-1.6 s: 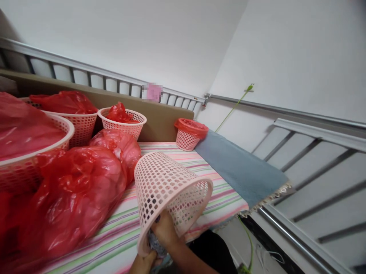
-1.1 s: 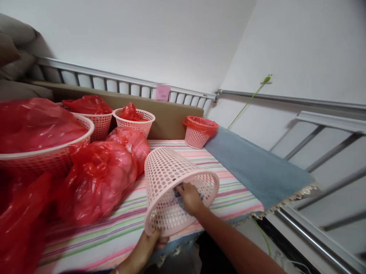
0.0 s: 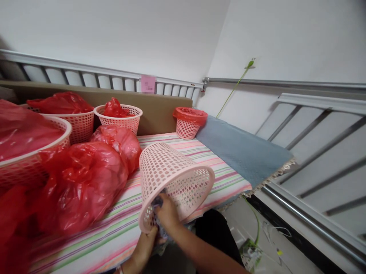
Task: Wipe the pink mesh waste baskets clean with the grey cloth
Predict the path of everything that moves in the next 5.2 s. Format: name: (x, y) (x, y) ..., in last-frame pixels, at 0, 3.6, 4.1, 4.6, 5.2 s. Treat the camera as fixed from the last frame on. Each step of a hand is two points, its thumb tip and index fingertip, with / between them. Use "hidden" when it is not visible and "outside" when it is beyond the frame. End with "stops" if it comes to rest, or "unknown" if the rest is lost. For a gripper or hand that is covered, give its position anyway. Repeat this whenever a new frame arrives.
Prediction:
pink mesh waste basket: (172, 185) (164, 180) (166, 182) (161, 181) (169, 177)
grey cloth: (158, 212) (150, 194) (168, 184) (164, 186) (159, 189)
left hand: (162, 220)/(156, 213) (155, 211)/(146, 202) (147, 209)/(141, 206) (149, 210)/(138, 203) (148, 200)/(144, 196)
right hand: (165, 204)/(161, 194) (148, 179)/(146, 176) (164, 174)/(161, 171) unknown

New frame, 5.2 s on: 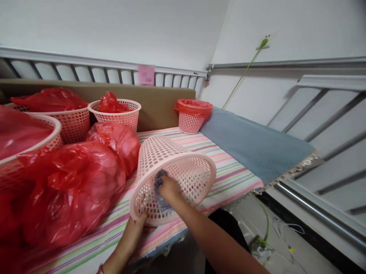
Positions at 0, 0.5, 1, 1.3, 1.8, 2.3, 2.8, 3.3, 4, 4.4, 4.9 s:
grey cloth: (161, 190) (165, 201) (172, 193) (170, 198) (143, 212) (166, 191) (151, 212) (171, 188) (161, 202) (164, 202) (158, 191)
left hand: (148, 205)/(144, 199) (150, 212)/(149, 202) (148, 214)/(140, 192) (140, 209)/(134, 187) (139, 214)/(143, 206) (138, 216)/(142, 213) (144, 218)/(146, 208) (140, 213)/(144, 211) (141, 214)/(139, 200) (142, 213)/(144, 207) (146, 216)/(146, 215)
right hand: (163, 186)/(161, 181) (173, 205)/(166, 199) (179, 202)/(174, 194) (174, 213)/(168, 191) (143, 210)/(141, 192) (176, 200)/(167, 191) (151, 211)/(149, 192) (181, 195)/(174, 183) (163, 191)/(159, 182) (171, 189)/(167, 178) (160, 192)/(157, 178)

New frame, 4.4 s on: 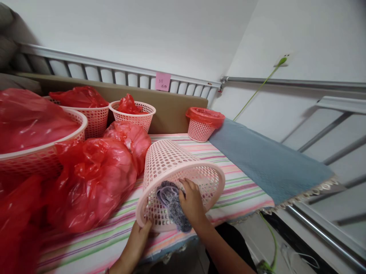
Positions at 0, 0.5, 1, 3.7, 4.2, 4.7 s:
grey cloth: (173, 204) (166, 193) (161, 201) (163, 189) (161, 191) (163, 187)
left hand: (153, 212)/(153, 207) (156, 215)/(154, 215) (155, 215)/(154, 210) (155, 216)/(158, 210) (151, 210)/(154, 210) (151, 210)/(146, 201)
right hand: (181, 193)/(177, 181) (168, 194)/(166, 180) (167, 207)/(162, 194) unknown

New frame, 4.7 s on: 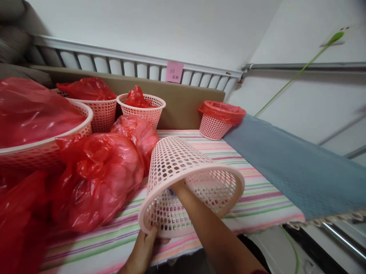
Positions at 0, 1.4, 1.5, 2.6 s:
grey cloth: (172, 190) (164, 203) (163, 206) (170, 193)
left hand: (158, 217)/(153, 204) (150, 219)/(154, 211) (150, 221)/(153, 212) (161, 221)/(156, 204)
right hand: (163, 172)/(162, 168) (161, 186)/(161, 181) (164, 207)/(163, 200) (164, 174)/(163, 168)

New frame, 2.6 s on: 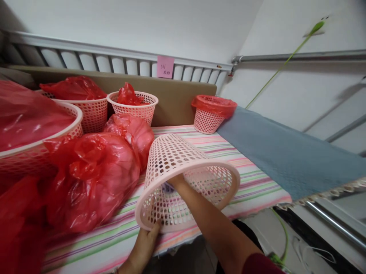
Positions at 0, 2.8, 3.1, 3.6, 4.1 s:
grey cloth: (168, 187) (168, 209) (173, 221) (170, 219) (166, 218)
left hand: (160, 214)/(154, 199) (163, 217)/(157, 207) (155, 217)/(155, 209) (155, 219)/(155, 208) (156, 212)/(153, 202)
right hand: (161, 169)/(159, 164) (164, 198)/(161, 188) (174, 234)/(168, 218) unknown

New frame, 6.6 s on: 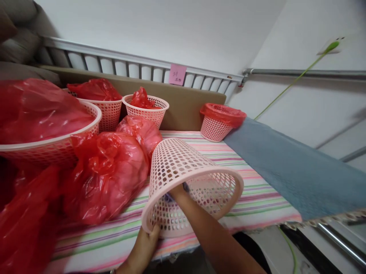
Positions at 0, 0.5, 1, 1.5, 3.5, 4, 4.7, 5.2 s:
grey cloth: (173, 194) (174, 233) (171, 219) (167, 207) (169, 212) (172, 219) (176, 230) hidden
left hand: (160, 216)/(158, 203) (156, 217)/(157, 208) (154, 217)/(155, 209) (157, 217)/(153, 200) (151, 215)/(153, 207) (156, 217)/(158, 211) (155, 214)/(155, 206) (158, 215)/(158, 203)
right hand: (162, 179)/(161, 173) (178, 244)/(172, 228) unknown

